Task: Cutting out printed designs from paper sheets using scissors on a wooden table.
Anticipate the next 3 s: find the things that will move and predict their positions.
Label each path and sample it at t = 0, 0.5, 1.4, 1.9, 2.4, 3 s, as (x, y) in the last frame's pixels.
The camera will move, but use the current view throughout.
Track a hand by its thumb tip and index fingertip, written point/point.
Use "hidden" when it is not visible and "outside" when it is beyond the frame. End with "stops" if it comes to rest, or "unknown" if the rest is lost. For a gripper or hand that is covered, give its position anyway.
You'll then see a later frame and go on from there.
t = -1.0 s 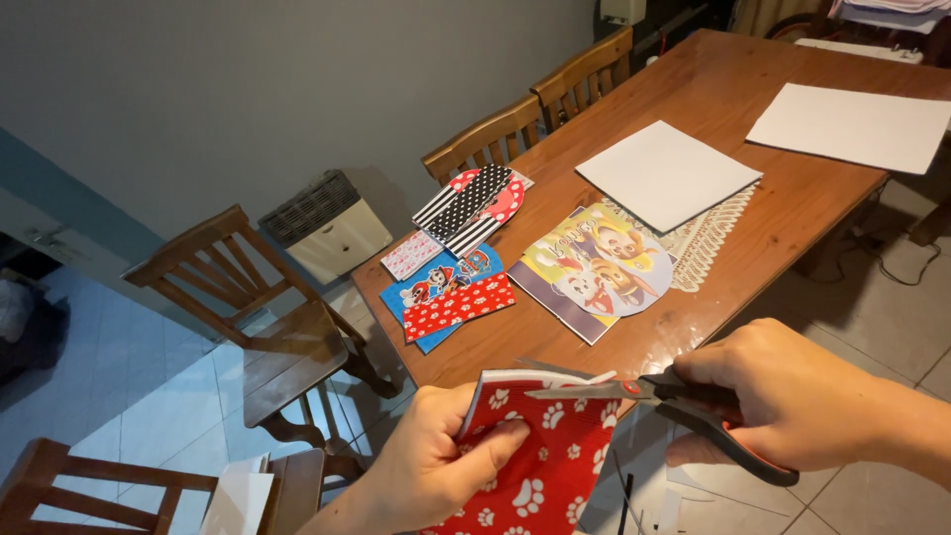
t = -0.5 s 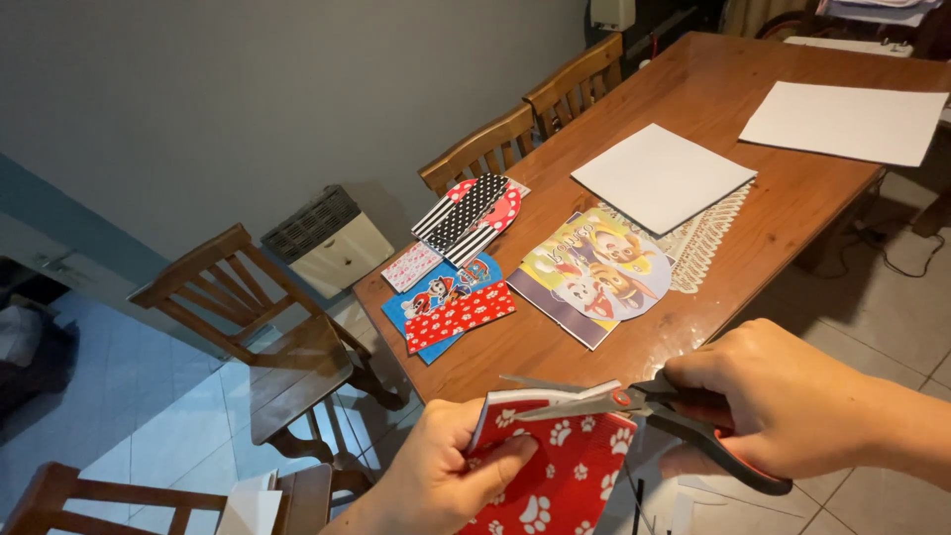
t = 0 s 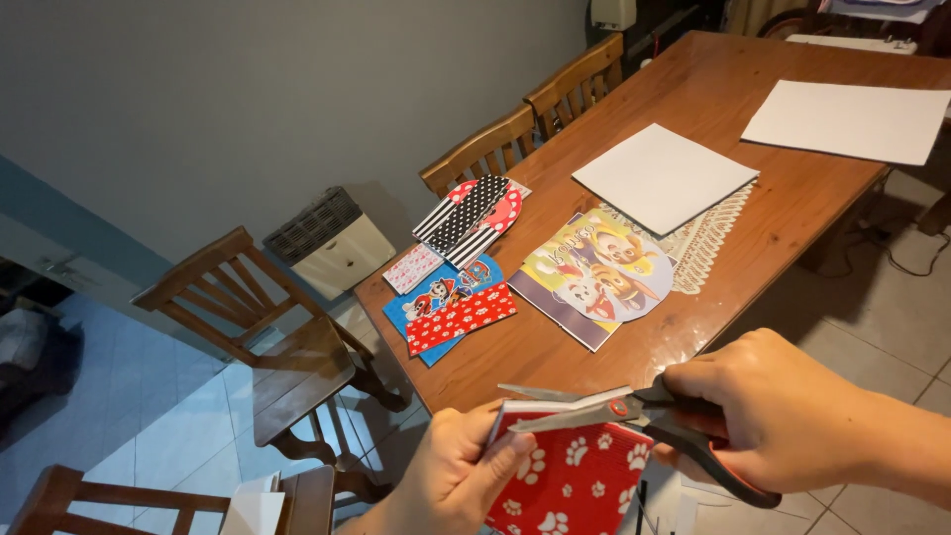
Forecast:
black-handled scissors: (642, 412) (639, 419) (629, 431) (632, 416) (665, 401) (666, 448)
red paw-print paper piece: (568, 473) (583, 481) (591, 501) (573, 501) (558, 452) (475, 321)
left hand: (525, 438)/(564, 409) (542, 443)/(578, 415) (559, 452)/(591, 447) (557, 446)/(553, 471) (514, 473)/(514, 464) (448, 325)/(447, 318)
right hand: (652, 454)/(719, 431) (655, 452)/(713, 433) (645, 471)/(695, 440) (615, 474)/(655, 463) (644, 427)/(643, 410) (638, 458)/(645, 468)

